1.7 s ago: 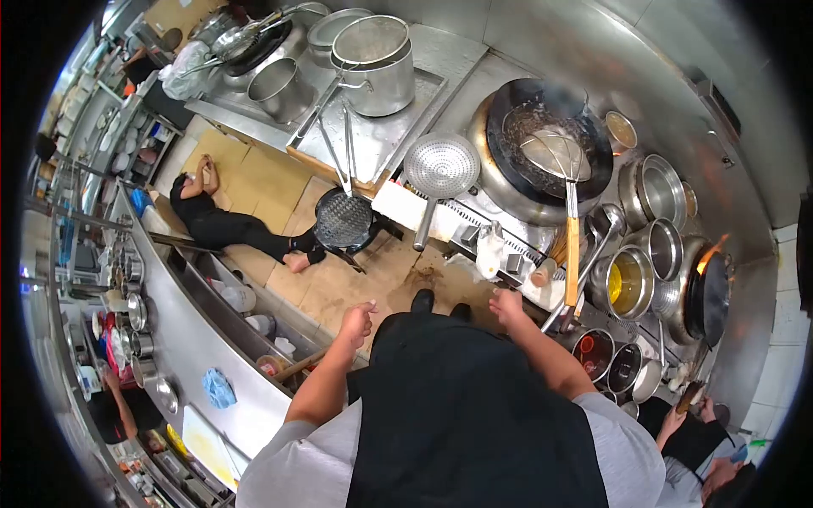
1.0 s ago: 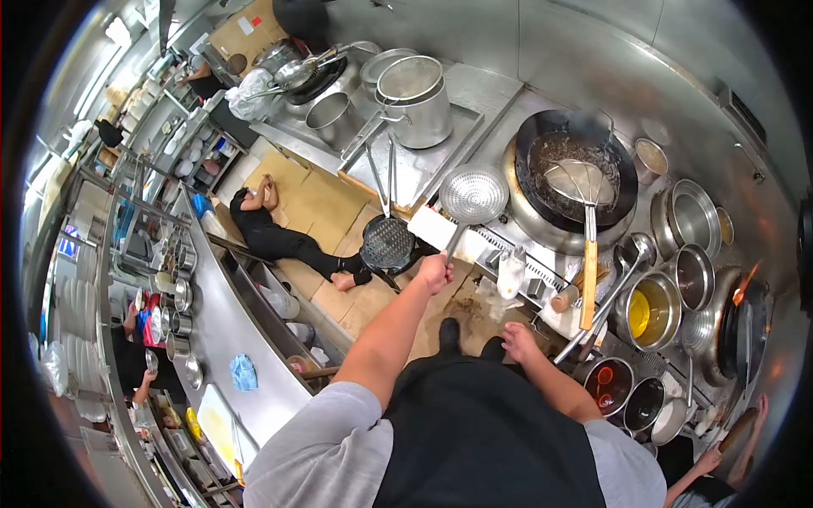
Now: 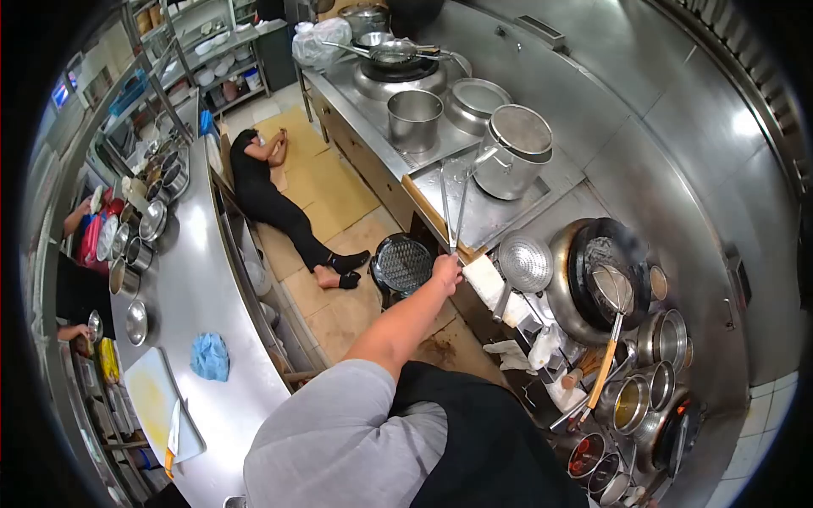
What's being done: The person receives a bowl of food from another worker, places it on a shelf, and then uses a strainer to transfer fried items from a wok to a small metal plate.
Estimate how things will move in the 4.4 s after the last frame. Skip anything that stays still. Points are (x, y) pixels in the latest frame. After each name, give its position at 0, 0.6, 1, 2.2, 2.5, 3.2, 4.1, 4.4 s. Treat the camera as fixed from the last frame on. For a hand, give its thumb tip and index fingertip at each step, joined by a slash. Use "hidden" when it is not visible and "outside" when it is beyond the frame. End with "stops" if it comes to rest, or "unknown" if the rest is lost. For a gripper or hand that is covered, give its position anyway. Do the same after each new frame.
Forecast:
left hand: (457, 253)/(457, 256) (442, 242)/(440, 241) (422, 291)/(426, 290) (482, 368)/(472, 361) (402, 335)/(395, 331) (394, 338)/(390, 336) (391, 360)/(390, 355) (379, 388)/(374, 381)
right hand: (512, 398)/(509, 399) (512, 397)/(508, 400) (516, 372)/(511, 379) (565, 407)/(575, 396) (598, 394)/(621, 375) (628, 353)/(631, 344) (620, 371)/(623, 355) (630, 372)/(629, 353)

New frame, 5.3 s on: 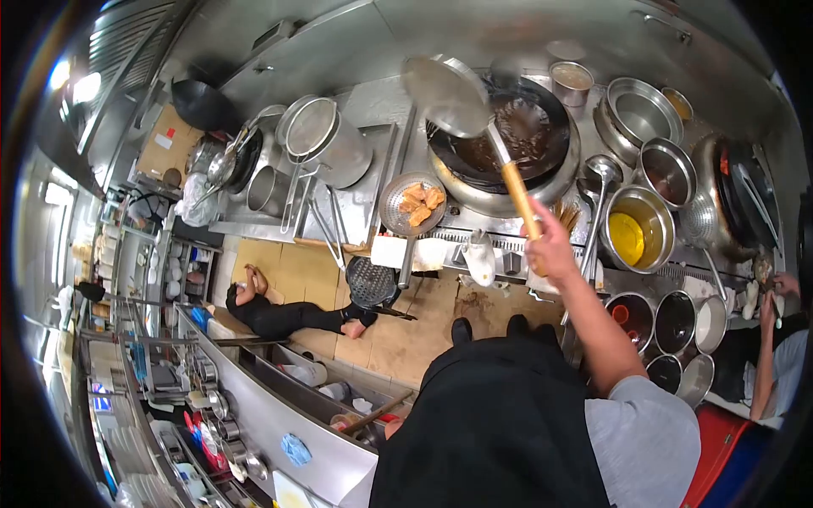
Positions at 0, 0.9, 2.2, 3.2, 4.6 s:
perforated steel skimmer: (412, 218) (412, 218) (390, 199) (377, 133) (415, 213)
wire strainer with wooden handle: (490, 133) (666, 202) (651, 184) (525, 154) (517, 151)
fried meat pieces: (420, 202) (420, 202) (376, 186) (486, 117) hidden
left hand: (409, 420)/(407, 421) (434, 277)/(421, 285) (385, 254)/(384, 256) (389, 207)/(375, 195) (348, 327)/(351, 317)
right hand: (530, 248)/(533, 200) (683, 288)/(656, 266) (660, 234)/(648, 224) (544, 223)/(542, 201) (373, 301)/(388, 298)

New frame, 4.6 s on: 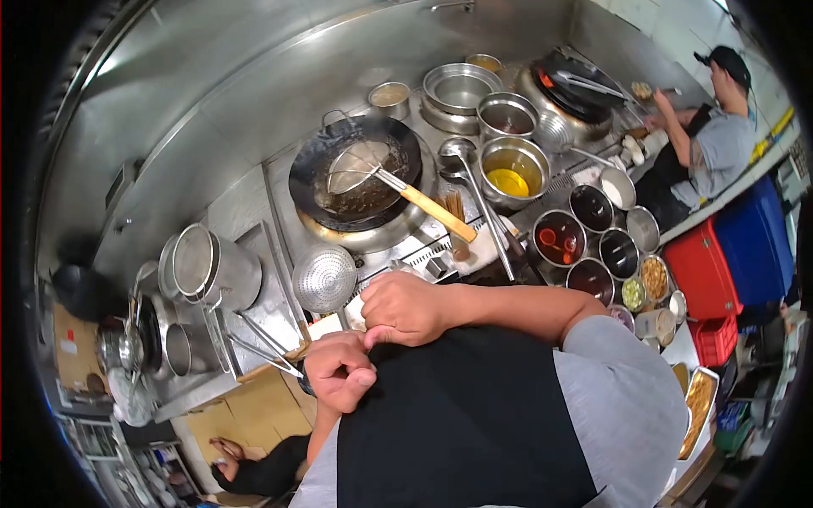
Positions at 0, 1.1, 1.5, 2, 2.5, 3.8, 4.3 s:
white wiping cloth: hidden hidden hidden (427, 315) (425, 323) (411, 335) (411, 335)
left hand: (375, 371)/(365, 368) (445, 318)/(439, 324) (446, 354)/(440, 353) (443, 328)/(446, 324) (426, 346)/(422, 345) (392, 427)/(364, 422) (431, 395)/(408, 385)
right hand: (371, 341)/(381, 332) (444, 302)/(438, 308) (436, 294)/(437, 291) (438, 320)/(446, 331) (429, 324)/(436, 338) (455, 323)/(456, 324) (434, 305)/(434, 307)

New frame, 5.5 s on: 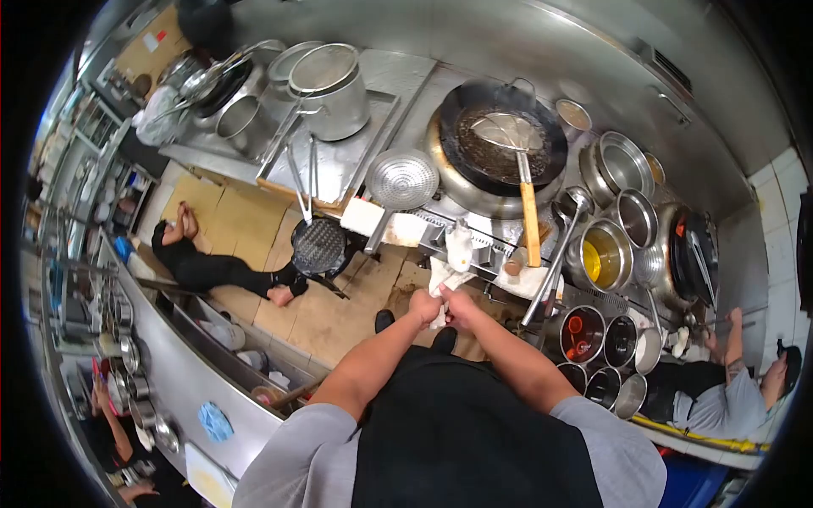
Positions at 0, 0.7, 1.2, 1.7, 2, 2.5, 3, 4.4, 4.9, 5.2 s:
perforated steel skimmer: (399, 187) (399, 187) (398, 186) (394, 184) (389, 169) (399, 169) (405, 159) (403, 184) (400, 183) (393, 182)
wire strainer with wooden handle: (522, 156) (529, 146) (536, 156) (503, 157) (507, 160) (504, 157) (462, 148) (635, 235) stops
long steel ladle: (559, 251) (559, 251) (559, 251) (559, 251) (559, 251) (559, 251) (559, 251) (559, 251) (563, 244) (563, 196)
fried meat pieces: hidden hidden (491, 125) (454, 121) (456, 124) (452, 125) (408, 134) (401, 177) stops
left hand: (442, 299)/(441, 298) (359, 280)/(365, 285) (369, 227)/(380, 234) (376, 223)/(379, 233) (368, 220)/(370, 231) (379, 216)/(381, 225) (388, 207)/(388, 215) (379, 225)/(387, 234) (396, 228)/(399, 236) (398, 229)/(397, 238)
right hand: (439, 288)/(436, 300) (540, 233)/(550, 195) (536, 202)/(539, 185) (517, 222)/(515, 196) (513, 242)/(520, 207) (512, 244)/(521, 206) (480, 264)/(490, 216) (615, 295)/(605, 286) (527, 293)/(539, 293) (527, 268)/(533, 259)

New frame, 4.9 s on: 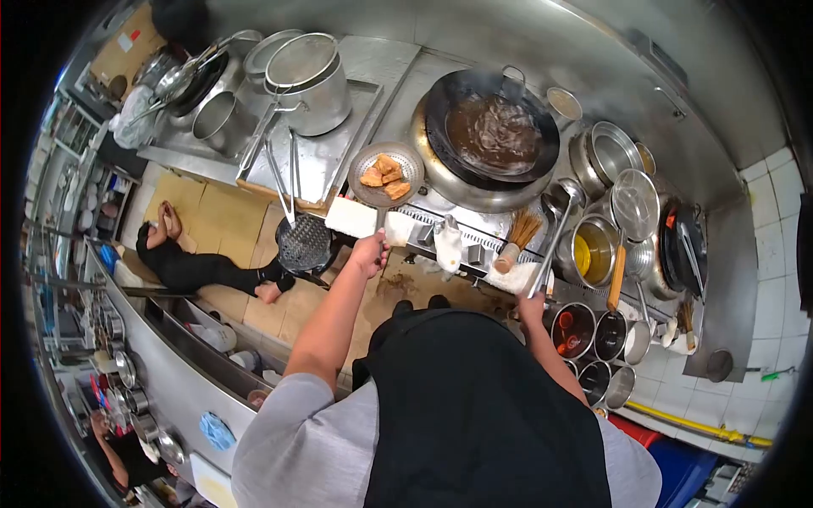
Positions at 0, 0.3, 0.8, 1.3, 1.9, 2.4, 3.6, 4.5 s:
perforated steel skimmer: (386, 185) (383, 185) (369, 156) (372, 173) (366, 179) (379, 174) (382, 180) (382, 180)
long steel ladle: (554, 239) (554, 194) (424, 143) (425, 150) (418, 176) (423, 216) (248, 417) outside
fried meat pieces: (385, 177) (383, 178) (367, 133) (369, 153) (372, 180) (371, 154) (227, 431) outside
left hand: (383, 230)/(387, 238) (385, 232)/(384, 241) (373, 239)/(371, 244) (374, 248)/(371, 254) (374, 238)/(372, 245) (390, 230)/(386, 236) (264, 455)/(265, 452) (324, 500)/(327, 503)
right hand: (518, 291)/(529, 289) (519, 272)/(525, 262) (470, 243)/(463, 205) (465, 254)/(466, 214) (496, 287)/(488, 249) (481, 267)/(466, 254) (280, 382)/(283, 378) outside

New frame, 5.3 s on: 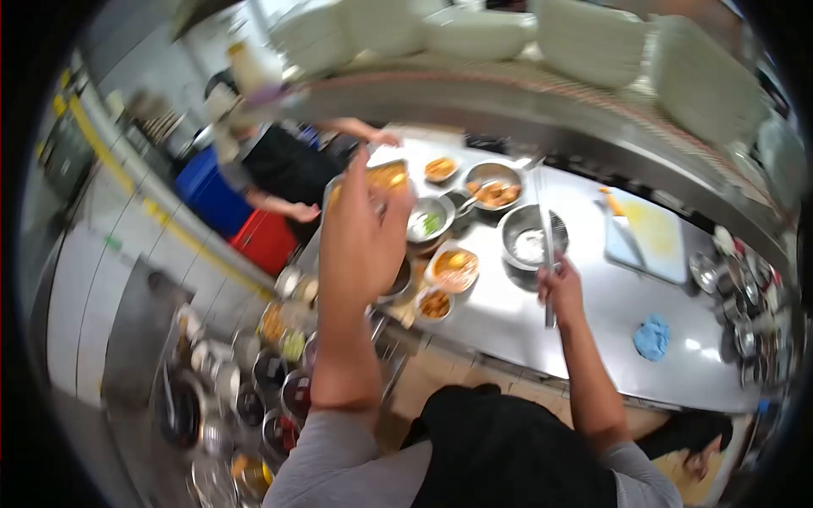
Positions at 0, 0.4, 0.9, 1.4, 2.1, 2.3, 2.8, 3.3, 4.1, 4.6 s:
long steel ladle: (544, 229) (639, 328) outside hidden outside outside outside stops
left hand: (418, 206)/(386, 164) (527, 380)/(540, 368) (546, 472)/(561, 473) outside outside outside (487, 500)/(494, 502) (511, 470)/(520, 471) outside (467, 504)/outside
right hand: (543, 274)/(551, 254) (595, 439)/(600, 413) outside outside (315, 488)/(298, 493) (317, 482)/(299, 489) outside unknown

